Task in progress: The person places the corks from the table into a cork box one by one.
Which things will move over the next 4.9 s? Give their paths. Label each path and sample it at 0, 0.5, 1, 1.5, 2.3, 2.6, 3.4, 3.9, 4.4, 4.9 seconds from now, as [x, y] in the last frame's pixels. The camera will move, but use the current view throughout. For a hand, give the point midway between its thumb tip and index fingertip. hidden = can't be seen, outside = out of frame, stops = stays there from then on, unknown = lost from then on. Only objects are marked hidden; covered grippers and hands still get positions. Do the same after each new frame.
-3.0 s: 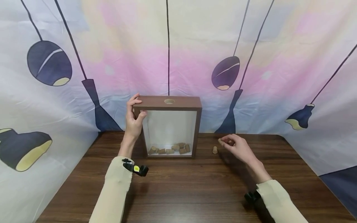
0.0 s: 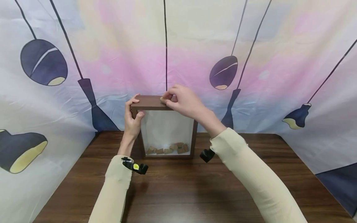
small tan cork: hidden hidden hidden hidden [232, 144] [232, 144] [232, 144] [232, 144] [232, 142] [229, 132]
right hand: [159, 100] [159, 98] [159, 96] [160, 97] [211, 105] [222, 118] [228, 139] [229, 143] [228, 141] [226, 132]

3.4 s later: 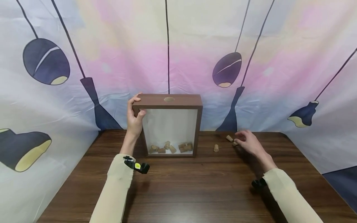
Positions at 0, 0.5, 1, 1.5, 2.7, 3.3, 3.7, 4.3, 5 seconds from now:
small tan cork: [235, 143] [236, 143] [235, 141] [233, 131] [212, 101] [181, 94] [168, 96] [168, 114] hidden
right hand: [232, 137] [232, 142] [231, 140] [229, 130] [209, 101] [176, 94] [163, 97] [165, 95] [199, 106]

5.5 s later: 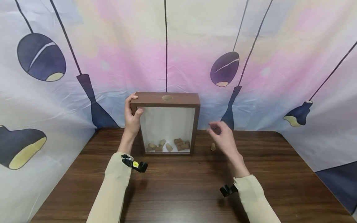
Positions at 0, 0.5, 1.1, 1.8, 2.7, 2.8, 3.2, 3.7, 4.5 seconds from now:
small tan cork: [213, 147] [213, 147] [212, 148] [213, 141] [211, 118] [211, 113] [207, 102] [191, 94] [168, 97]
right hand: [204, 127] [207, 140] [209, 148] [208, 140] [208, 118] [208, 114] [203, 102] [187, 92] [163, 97]

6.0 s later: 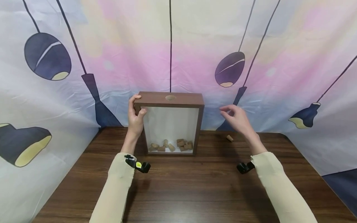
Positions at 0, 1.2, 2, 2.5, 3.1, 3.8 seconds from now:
small tan cork: [230, 138] [229, 138] [229, 138] [229, 130] [223, 113] [209, 93]
right hand: [217, 111] [225, 138] [226, 138] [225, 131] [220, 113] [206, 94]

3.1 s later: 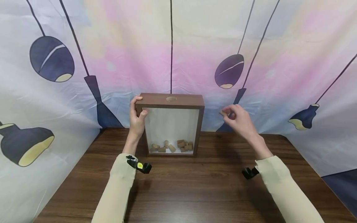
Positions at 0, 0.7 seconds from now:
small tan cork: [223, 113] [209, 94]
right hand: [220, 114] [206, 95]

